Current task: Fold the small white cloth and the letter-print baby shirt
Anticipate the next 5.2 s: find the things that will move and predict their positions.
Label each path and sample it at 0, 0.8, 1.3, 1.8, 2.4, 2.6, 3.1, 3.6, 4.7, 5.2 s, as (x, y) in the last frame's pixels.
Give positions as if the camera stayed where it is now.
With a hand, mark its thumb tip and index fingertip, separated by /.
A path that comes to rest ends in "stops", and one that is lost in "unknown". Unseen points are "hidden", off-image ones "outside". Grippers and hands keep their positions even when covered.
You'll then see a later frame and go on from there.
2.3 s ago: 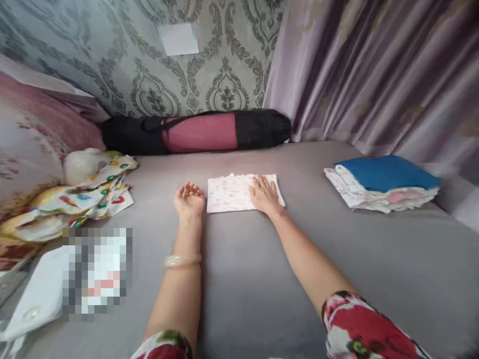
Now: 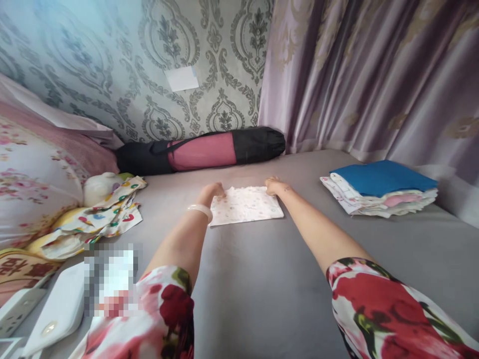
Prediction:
small white cloth with pink print: (245, 204) (244, 202) (244, 184) (249, 211) (248, 224) stops
left hand: (232, 191)/(227, 187) (219, 193)/(221, 192) (213, 177)/(216, 176) (212, 213)/(221, 211) (213, 239)/(222, 238) (223, 223)/(231, 220) (243, 215)/(243, 206) (244, 210)/(241, 204) (225, 213)/(218, 205) (239, 227)/(237, 214)
right hand: (269, 195)/(265, 187) (270, 186)/(265, 181) (277, 170)/(271, 167) (282, 202)/(275, 203) (286, 230)/(282, 232) (266, 216)/(263, 218) (246, 217)/(243, 205) (247, 212)/(246, 201) (266, 207)/(271, 198) (249, 221)/(248, 207)

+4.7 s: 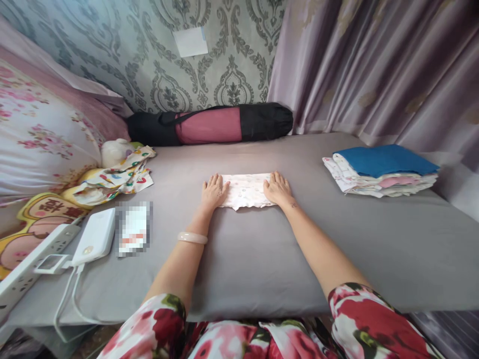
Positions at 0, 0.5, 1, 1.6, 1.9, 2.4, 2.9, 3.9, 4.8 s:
left hand: (228, 183)/(222, 177) (240, 195)/(238, 184) (239, 200)/(240, 190) (219, 195)/(223, 189) (217, 193)/(220, 189) (216, 192)/(218, 188) (208, 190)/(211, 187) (202, 193)/(207, 188) (199, 192)/(204, 187)
right hand: (266, 181)/(272, 174) (249, 191)/(249, 179) (244, 196)/(243, 185) (233, 205)/(230, 193) (231, 187)/(234, 178) (230, 188)/(236, 178) (223, 186)/(228, 177) (214, 186)/(217, 176) (210, 184)/(214, 176)

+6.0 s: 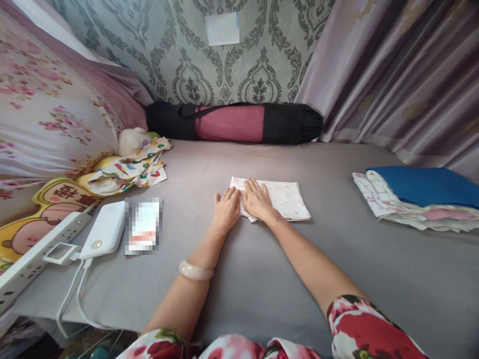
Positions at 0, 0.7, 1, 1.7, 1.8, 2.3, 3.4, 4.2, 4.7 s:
left hand: (237, 199)/(242, 192) (257, 210)/(254, 196) (257, 212)/(254, 196) (257, 212)/(253, 196) (256, 211)/(253, 196) (256, 211)/(254, 197) (257, 211)/(255, 199) (258, 215)/(258, 202) (230, 192)/(228, 193)
right hand: (243, 191)/(245, 182) (257, 194)/(258, 184) (261, 193)/(263, 183) (267, 194)/(270, 184) (269, 193)/(272, 183) (273, 192)/(278, 184) (277, 201)/(280, 189) (270, 208)/(268, 195) (306, 198)/(303, 202)

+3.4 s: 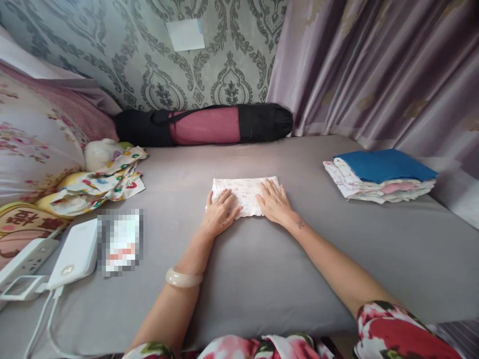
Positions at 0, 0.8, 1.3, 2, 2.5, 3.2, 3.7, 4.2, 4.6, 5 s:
small white cloth with pink print: (247, 196) (247, 196) (247, 196) (247, 198) (247, 198) (277, 189) (342, 171) (404, 151) (405, 150) (392, 156)
left hand: (240, 207)/(238, 197) (242, 211)/(241, 199) (213, 194)/(212, 194) (218, 193)/(216, 194) (219, 190)/(215, 192) (253, 171)/(248, 175) (319, 155)/(312, 158) (366, 145)/(361, 149) (371, 147)/(367, 150) (359, 155)/(354, 158)
right hand: (258, 196)/(261, 184) (252, 203)/(250, 192) (285, 190)/(283, 193) (276, 190)/(275, 191) (275, 191)/(274, 193) (306, 181)/(305, 182) (369, 162)/(369, 163) unknown

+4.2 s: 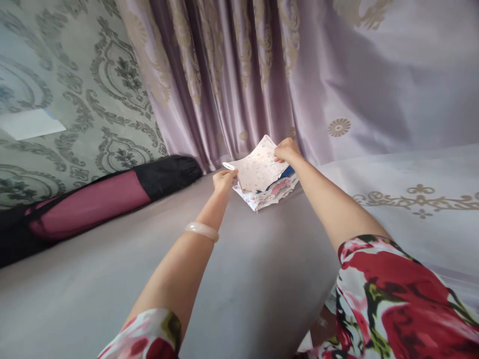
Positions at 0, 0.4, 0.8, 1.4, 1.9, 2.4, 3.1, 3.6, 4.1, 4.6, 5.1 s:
small white cloth with pink print: (256, 168) (265, 162) (264, 167) (260, 174) (249, 180) stops
left hand: (238, 170)/(236, 174) (246, 168)/(245, 171) (246, 174)/(243, 178) (245, 189)/(241, 192) (171, 255)/(167, 254) outside/(95, 341) (99, 356)/(98, 337) (98, 356)/(101, 342) outside outside outside

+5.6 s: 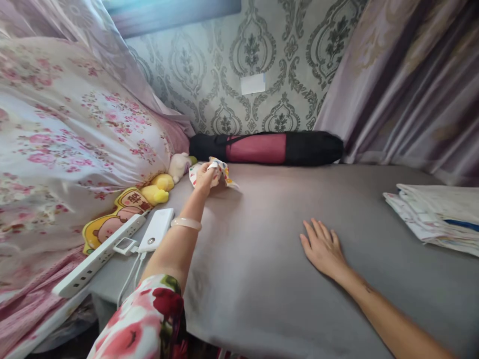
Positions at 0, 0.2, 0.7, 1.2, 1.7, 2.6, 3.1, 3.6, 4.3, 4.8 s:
colorful letter-print baby shirt: (213, 174) (233, 181) (272, 195) (297, 216) (293, 218) (305, 208) (307, 206) (308, 205) (303, 206) (301, 206)
left hand: (216, 165)/(218, 166) (241, 169)/(242, 170) (284, 189)/(285, 183) (304, 201)/(302, 198) (305, 199)/(300, 197) (294, 191)/(290, 192) (286, 181)/(285, 183) (296, 193)/(292, 194) (292, 176)/(286, 181) (293, 179)/(286, 186)
right hand: (304, 236)/(304, 224) (297, 222)/(293, 212) (319, 184)/(315, 184) (347, 206)/(348, 213) (304, 199)/(299, 199) (330, 184)/(331, 195) (337, 179)/(333, 187) (336, 177)/(331, 186) (334, 179)/(331, 190) (334, 186)/(328, 192)

